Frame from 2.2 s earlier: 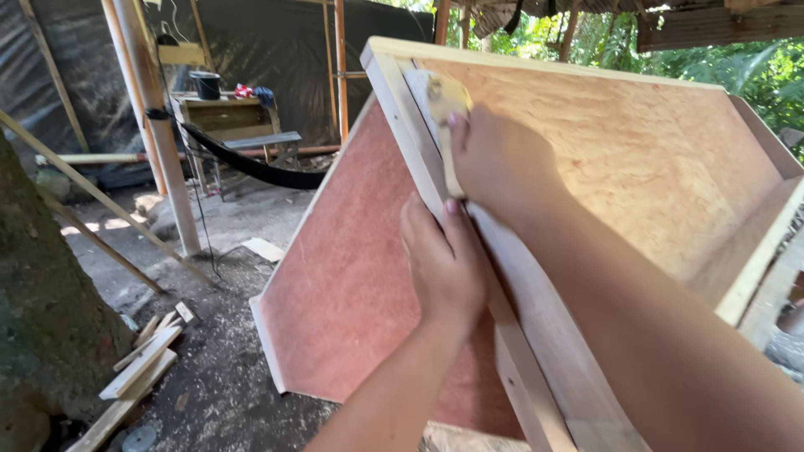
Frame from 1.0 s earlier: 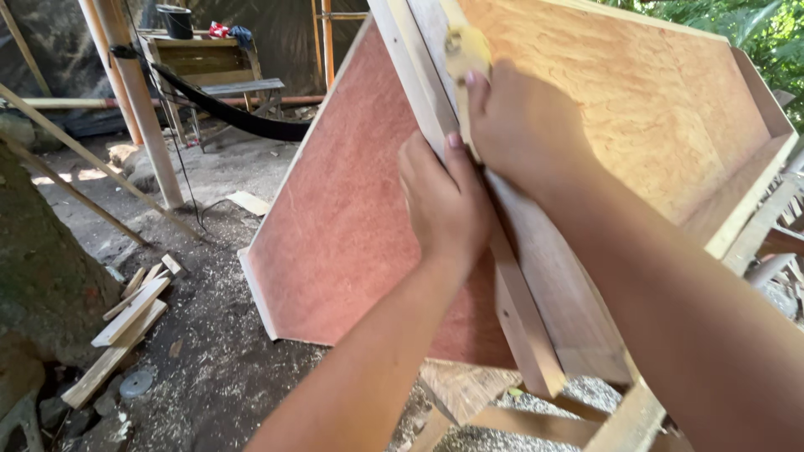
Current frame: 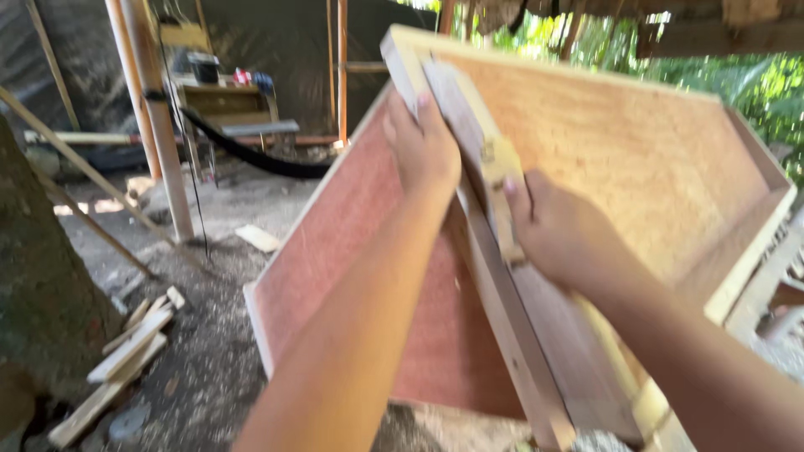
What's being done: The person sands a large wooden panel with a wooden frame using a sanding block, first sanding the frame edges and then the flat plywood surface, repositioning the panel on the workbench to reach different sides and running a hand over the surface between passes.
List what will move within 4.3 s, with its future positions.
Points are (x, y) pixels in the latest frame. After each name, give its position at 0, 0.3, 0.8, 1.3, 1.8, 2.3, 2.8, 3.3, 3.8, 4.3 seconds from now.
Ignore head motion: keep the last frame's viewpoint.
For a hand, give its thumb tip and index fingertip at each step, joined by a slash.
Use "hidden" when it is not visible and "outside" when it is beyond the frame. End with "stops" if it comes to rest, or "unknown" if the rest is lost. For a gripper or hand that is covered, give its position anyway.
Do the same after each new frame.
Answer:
sandpaper sheet, tan back and black grit: (501, 188) (449, 99) (474, 127) (495, 177) (480, 112) (497, 156) (579, 325) (598, 350) (591, 343) (467, 145)
left hand: (423, 98)/(399, 82) (421, 112)/(408, 91) (421, 103)/(397, 82) (567, 245)/(563, 217) (479, 100)/(468, 99) (498, 181)/(506, 172) (619, 445)/(577, 354) outside/(598, 379) outside/(589, 373) (487, 210)/(479, 169)
right hand: (510, 180)/(522, 194) (462, 94)/(475, 117) (486, 127)/(487, 161) (554, 298)/(540, 240) (662, 274)/(646, 263) (669, 296)/(630, 276) (697, 307)/(628, 272) (722, 310)/(622, 277) (725, 313)/(618, 281) (729, 325)/(622, 291)

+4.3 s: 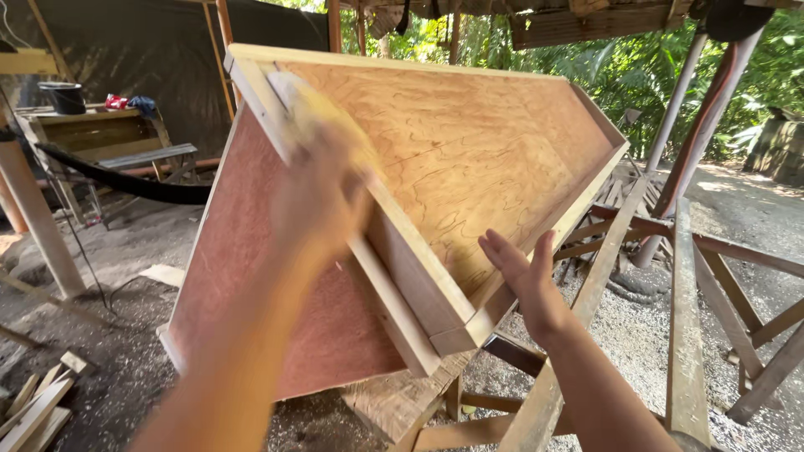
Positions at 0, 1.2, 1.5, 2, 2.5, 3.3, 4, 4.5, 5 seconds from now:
sandpaper sheet, tan back and black grit: (329, 132) (323, 101) (423, 255) (387, 250) (312, 136) (314, 154) (409, 275) (448, 266) (430, 260)
left hand: (361, 187)/(347, 151) (373, 146)/(317, 101) (488, 356)/(423, 287) (473, 324)/(399, 265) (395, 213)/(338, 178) (406, 164)/(348, 110) (503, 318)/(496, 305) (516, 313)/(510, 282) (491, 356)/(470, 342)
right hand: (550, 235)/(489, 232) (541, 229)/(484, 225) (535, 226)/(482, 225) (536, 228)/(486, 224) (528, 224)/(484, 221) (558, 264)/(523, 254) (564, 295)/(539, 289) (573, 302)/(554, 297) (525, 319)/(486, 279)

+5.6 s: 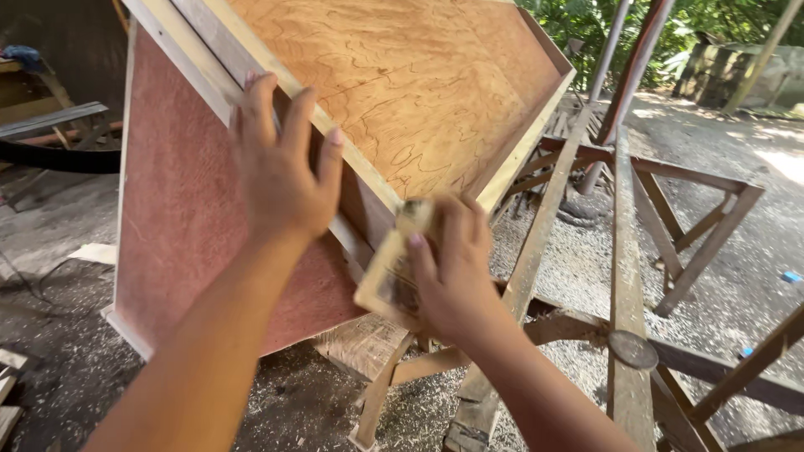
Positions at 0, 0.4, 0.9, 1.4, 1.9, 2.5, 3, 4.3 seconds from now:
sandpaper sheet, tan back and black grit: (400, 264) (432, 285) (440, 272) (453, 273) (454, 245) (424, 274) (476, 202) (469, 199)
left hand: (331, 127)/(306, 89) (350, 160)/(334, 111) (350, 161)/(341, 115) (349, 159)/(343, 116) (340, 168)/(334, 122) (417, 186)/(411, 159) (430, 230)/(404, 243) (444, 197)/(433, 199)
right hand: (420, 240)/(439, 215) (432, 278)/(481, 236) (415, 284)/(465, 232) (436, 274)/(456, 235) (483, 257)/(457, 227) (450, 275)/(434, 247) (503, 190)/(487, 188) (477, 186)/(459, 205)

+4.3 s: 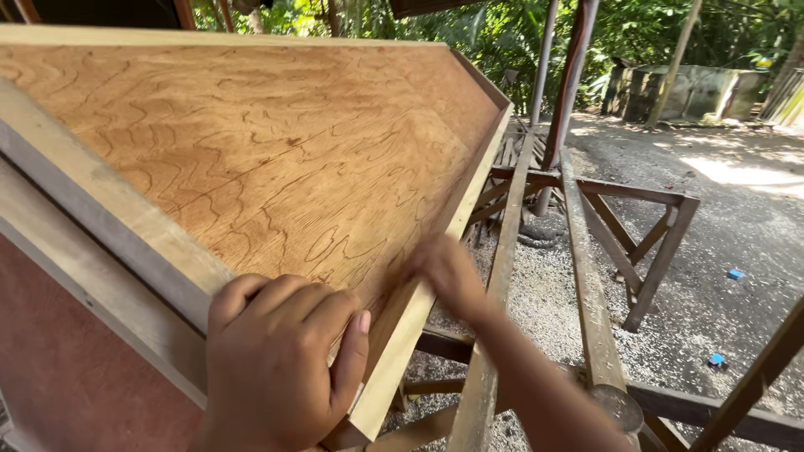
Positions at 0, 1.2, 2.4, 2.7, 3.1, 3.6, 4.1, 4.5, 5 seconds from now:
sandpaper sheet, tan back and black grit: (412, 270) (390, 309) (385, 323) (442, 229) (429, 275) (455, 208) (426, 266) (443, 219) (388, 286)
right hand: (418, 257)/(402, 277) (395, 347)/(391, 322) (354, 327)/(426, 276) (434, 233)/(464, 204) (403, 290)/(448, 268) (445, 210)/(453, 195) (425, 257)/(435, 249) (449, 219)/(429, 221) (407, 306)/(390, 301)

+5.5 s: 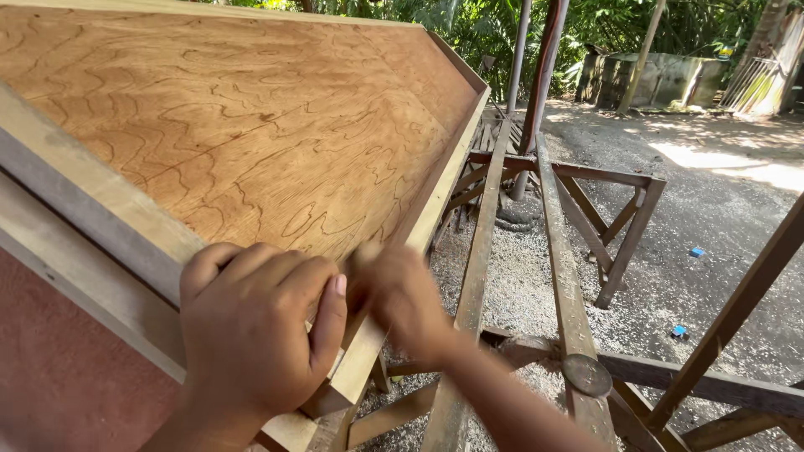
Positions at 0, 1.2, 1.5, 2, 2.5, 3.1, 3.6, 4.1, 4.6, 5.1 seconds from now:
sandpaper sheet, tan back and black grit: (364, 261) (392, 289) (416, 233) (410, 240) (450, 341) (675, 393) hidden outside outside outside
left hand: (334, 279)/(324, 288) (338, 269)/(329, 279) (339, 272)/(333, 284) (341, 269)/(334, 284) (419, 362)/(415, 298) (614, 396)/(590, 344) unknown
right hand: (371, 308)/(363, 310) (396, 315)/(388, 281) (416, 254)/(375, 251) (401, 257)/(378, 255) (468, 352)/(451, 328) (752, 440)/(728, 390) unknown

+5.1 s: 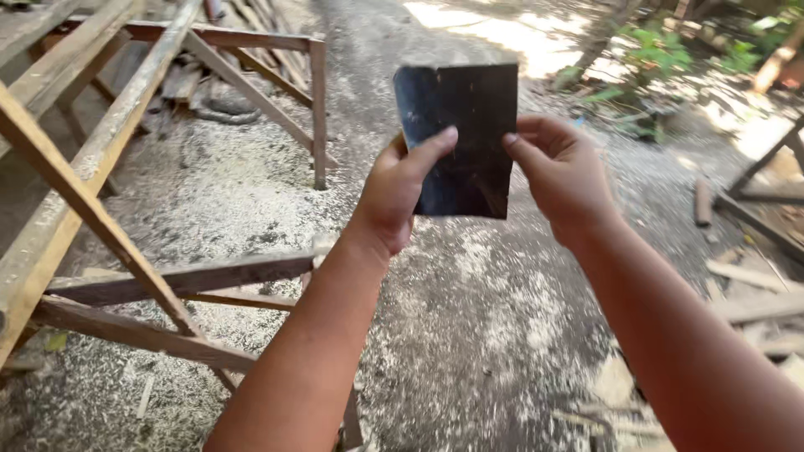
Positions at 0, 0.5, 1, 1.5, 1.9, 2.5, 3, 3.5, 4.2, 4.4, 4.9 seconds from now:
sandpaper sheet, tan back and black grit: (457, 138) (388, 81) (313, 17) outside (57, 16) outside outside outside outside outside outside
left hand: (447, 130)/(455, 123) (381, 50)/(385, 50) outside outside (32, 3)/(35, 13) outside outside outside outside outside outside
right hand: (507, 141)/(501, 133) (420, 63)/(415, 60) (326, 7)/(323, 9) outside outside outside outside outside outside outside outside

